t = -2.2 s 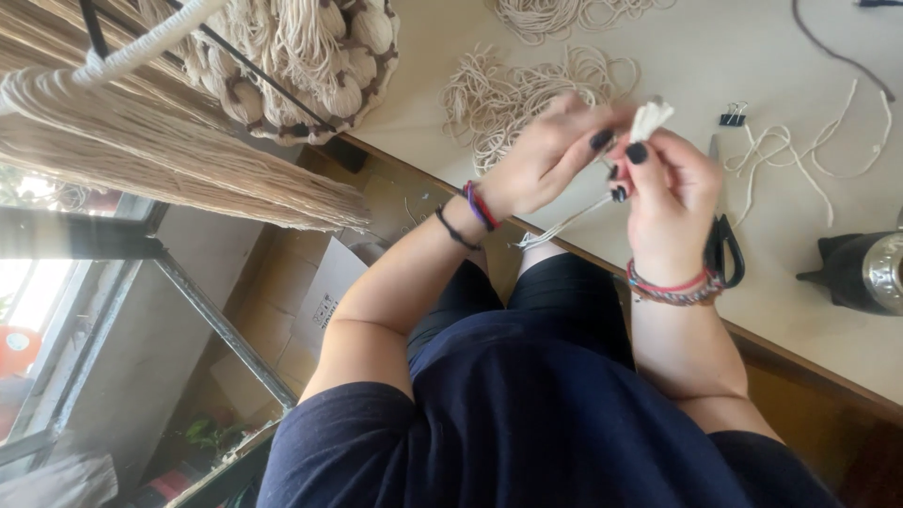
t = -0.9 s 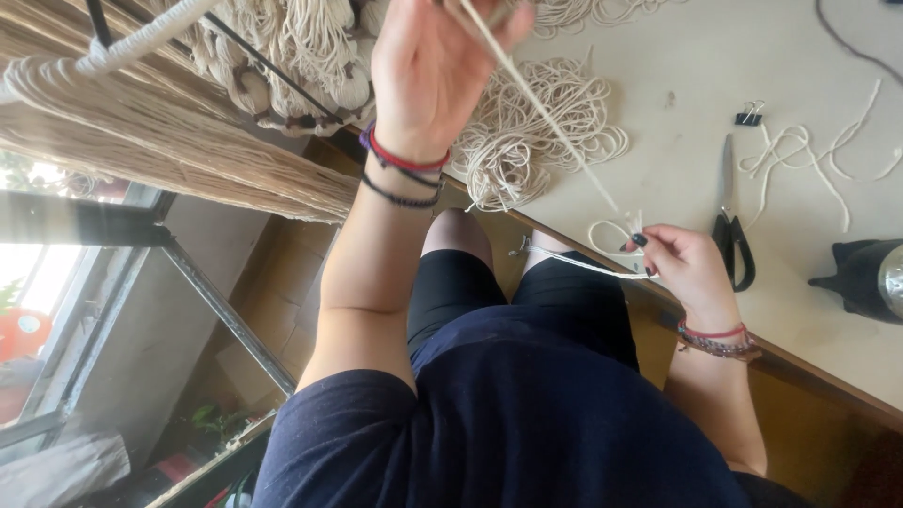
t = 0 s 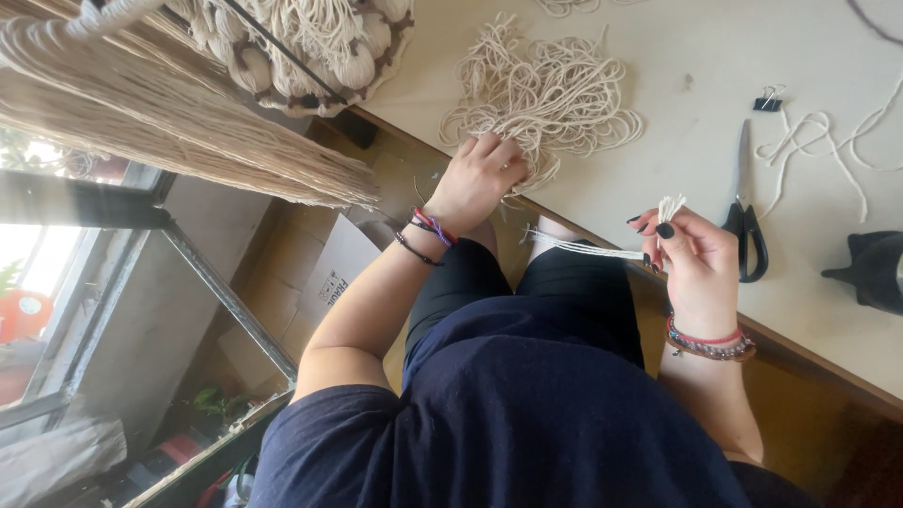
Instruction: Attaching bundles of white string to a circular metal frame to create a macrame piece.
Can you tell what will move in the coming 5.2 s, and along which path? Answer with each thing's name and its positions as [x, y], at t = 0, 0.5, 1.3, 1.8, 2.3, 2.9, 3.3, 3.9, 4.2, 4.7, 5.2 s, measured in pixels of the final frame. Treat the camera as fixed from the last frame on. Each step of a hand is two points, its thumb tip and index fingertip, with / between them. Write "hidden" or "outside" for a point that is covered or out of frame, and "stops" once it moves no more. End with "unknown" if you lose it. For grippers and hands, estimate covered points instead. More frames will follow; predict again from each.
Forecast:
bundle of white strings: [660, 233] [632, 146] [639, 141] [685, 175] [656, 202] [649, 238] [650, 237] [659, 154] [618, 124] stops
left hand: [511, 171]/[518, 175] [582, 142]/[581, 69] [586, 147]/[613, 143] [556, 122]/[591, 109] [494, 24]/outside [463, 191]/[495, 187] [542, 147]/[546, 149] [575, 116]/[574, 115] [587, 118]/[585, 109] [584, 122]/[587, 116] [590, 121]/[593, 118]
right hand: [659, 223]/[645, 235] [631, 141]/[609, 155] [632, 146]/[613, 159] [684, 171]/[672, 167] [662, 187]/[643, 196] [672, 239]/[672, 257] [657, 232]/[643, 246] [652, 155]/[631, 172] [613, 134]/[593, 139] [617, 133]/[597, 142] [617, 138]/[602, 150]

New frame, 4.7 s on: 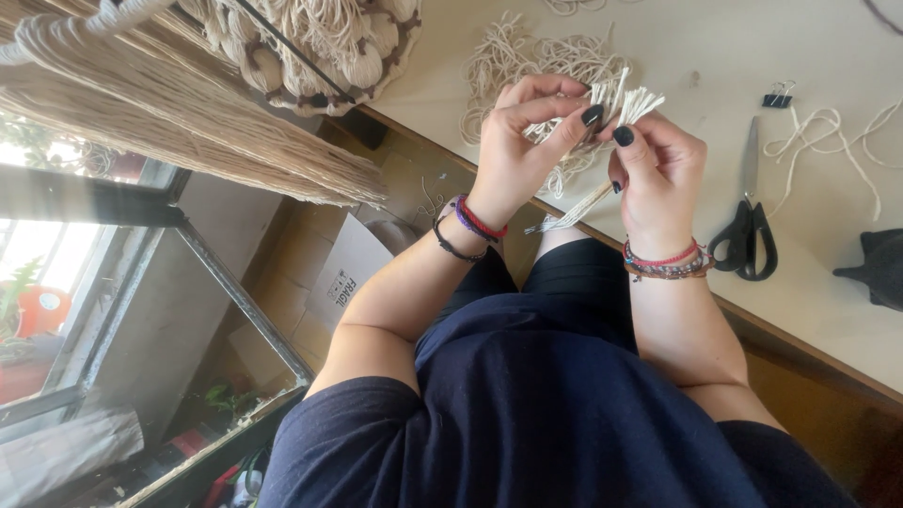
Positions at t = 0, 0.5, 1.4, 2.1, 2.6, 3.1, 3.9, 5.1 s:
left hand: [590, 117]/[594, 111] [596, 117]/[599, 113] [595, 117]/[600, 115] [595, 129]/[595, 122] [595, 122]/[598, 126] [602, 129]/[604, 123] [614, 135]/[613, 127] [598, 123]/[603, 119]
right hand: [624, 127]/[604, 137] [624, 133]/[609, 145] [620, 137]/[606, 147] [608, 138]/[602, 141] [611, 138]/[602, 148] [614, 141]/[607, 146] [623, 142]/[612, 154] [623, 142]/[614, 156]

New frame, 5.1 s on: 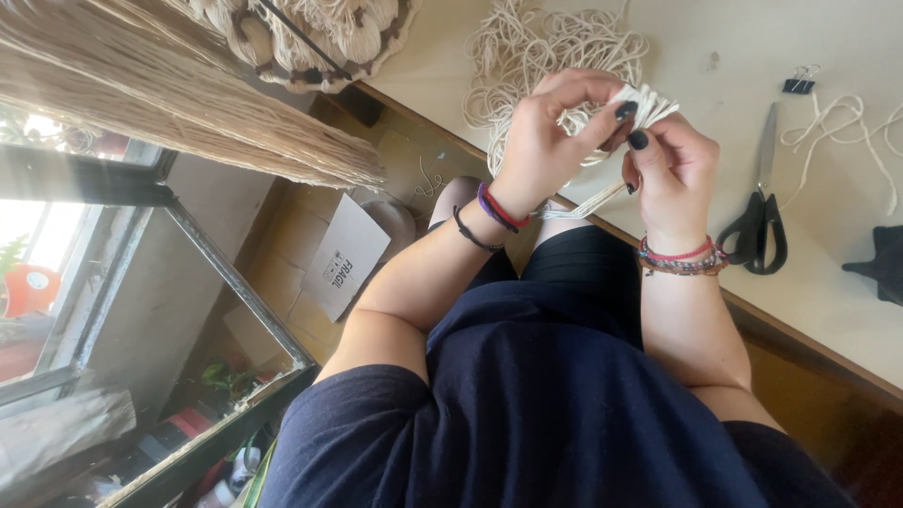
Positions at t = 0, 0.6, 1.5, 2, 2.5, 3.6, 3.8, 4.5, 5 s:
bundle of white strings: [643, 116] [648, 123] [656, 123] [647, 119] [660, 111] [698, 112] [719, 98] [674, 109] [605, 108]
left hand: [615, 109]/[620, 106] [590, 84]/[602, 74] [617, 119]/[623, 117] [615, 122]/[615, 122] [606, 107]/[605, 101] [595, 100]/[595, 96] [594, 101]/[596, 95] [593, 101]/[598, 94] [581, 79]/[588, 105]
right hand: [640, 131]/[628, 145] [642, 132]/[622, 144] [647, 133]/[629, 139] [639, 128]/[631, 144] [650, 115]/[627, 121] [697, 105]/[674, 108] [721, 89]/[701, 87] [671, 104]/[647, 113] [600, 117]/[587, 127]

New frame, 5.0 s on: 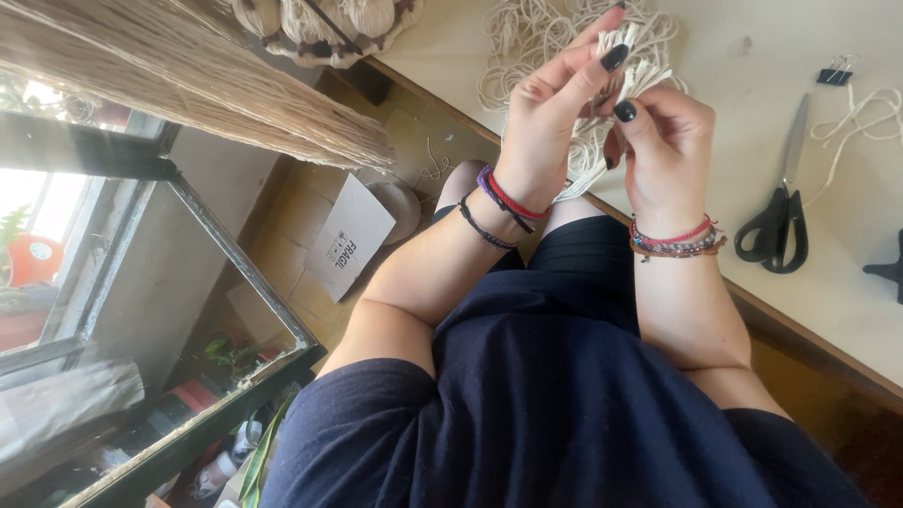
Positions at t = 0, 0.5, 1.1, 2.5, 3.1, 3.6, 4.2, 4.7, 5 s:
bundle of white strings: [632, 92] [645, 88] [645, 60] [626, 101] outside outside outside outside outside
left hand: [610, 60]/[614, 88] [600, 56]/[614, 44] [625, 68]/[635, 60] [635, 71]/[676, 63] outside outside outside outside outside
right hand: [626, 102]/[610, 112] [639, 98]/[624, 118] [644, 67]/[637, 109] [622, 100]/[627, 137] outside/[683, 4] unknown

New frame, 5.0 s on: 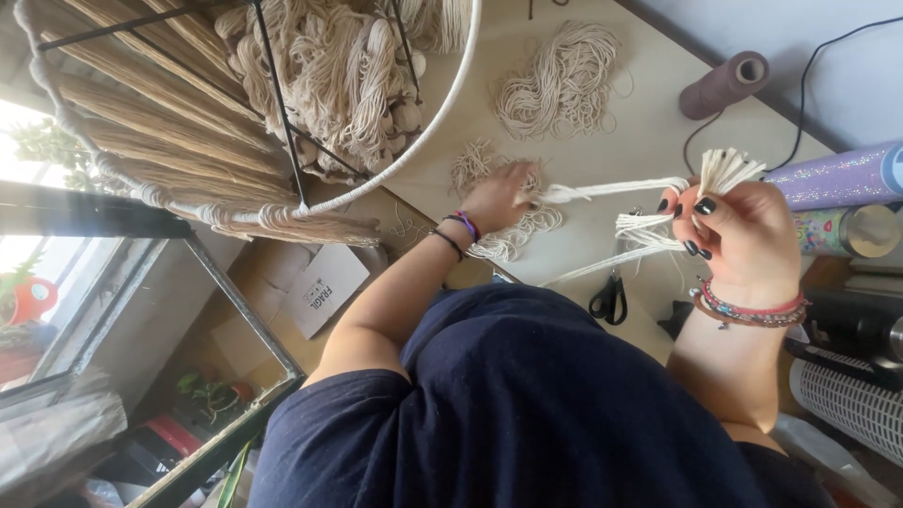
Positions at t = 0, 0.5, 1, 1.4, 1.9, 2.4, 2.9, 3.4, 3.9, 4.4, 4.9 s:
bundle of white strings: [677, 195] [710, 181] [699, 177] [676, 188] [651, 190] [688, 192] [783, 190] [781, 194] [627, 193] [583, 205] [425, 283]
tangled pile of white string: [508, 209] [508, 209] [508, 209] [508, 209] [508, 209] [508, 209] [498, 202] [515, 180] [524, 149] stops
left hand: [533, 201]/[540, 171] [518, 208]/[519, 211] [588, 216]/[604, 154] [550, 192]/[553, 200] [634, 169]/[623, 170] [529, 198]/[534, 199] [483, 202]/[487, 188] [507, 161]/[502, 167] [584, 201]/[609, 191] [466, 252]/[465, 247] [409, 295]/[480, 280]
right hand: [703, 199]/[684, 214] [770, 169]/[744, 187] [742, 177]/[722, 191] [691, 183]/[679, 200] [657, 199]/[646, 210] [738, 184]/[716, 204] [882, 185]/[868, 200] [847, 189]/[840, 196] [641, 197]/[634, 221] [616, 190]/[608, 200] [425, 275]/[418, 286]

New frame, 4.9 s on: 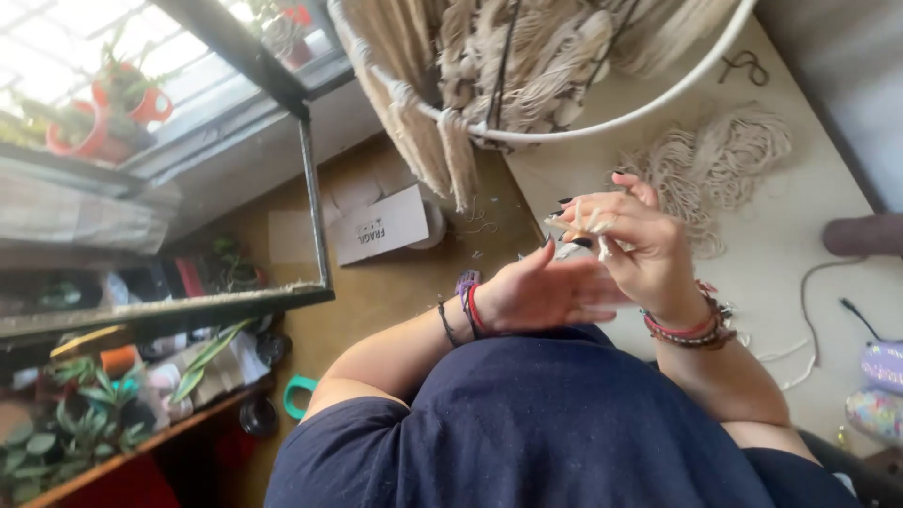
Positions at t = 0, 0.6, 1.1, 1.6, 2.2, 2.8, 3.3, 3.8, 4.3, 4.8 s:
bundle of white strings: [581, 237] [582, 258] [618, 239] [609, 249] [511, 259] [515, 238] [545, 212] [522, 218] [493, 206] [518, 224]
left hand: [550, 244]/[616, 266] [444, 212]/[452, 217] [362, 204]/[368, 207] [375, 198]/[378, 207] [453, 183]/[471, 192] [456, 171]/[470, 174] [555, 209]/[568, 191] [520, 190]/[546, 193] [337, 185]/[350, 181] [366, 234]/[365, 235]
right hand: [587, 230]/[571, 237] [676, 251]/[684, 269] [808, 218]/[796, 230] [797, 212]/[781, 221] [528, 255]/[529, 269] [566, 250]/[565, 261] [562, 213]/[560, 217] [545, 221]/[544, 225] [643, 216]/[639, 217] [664, 206]/[653, 218]

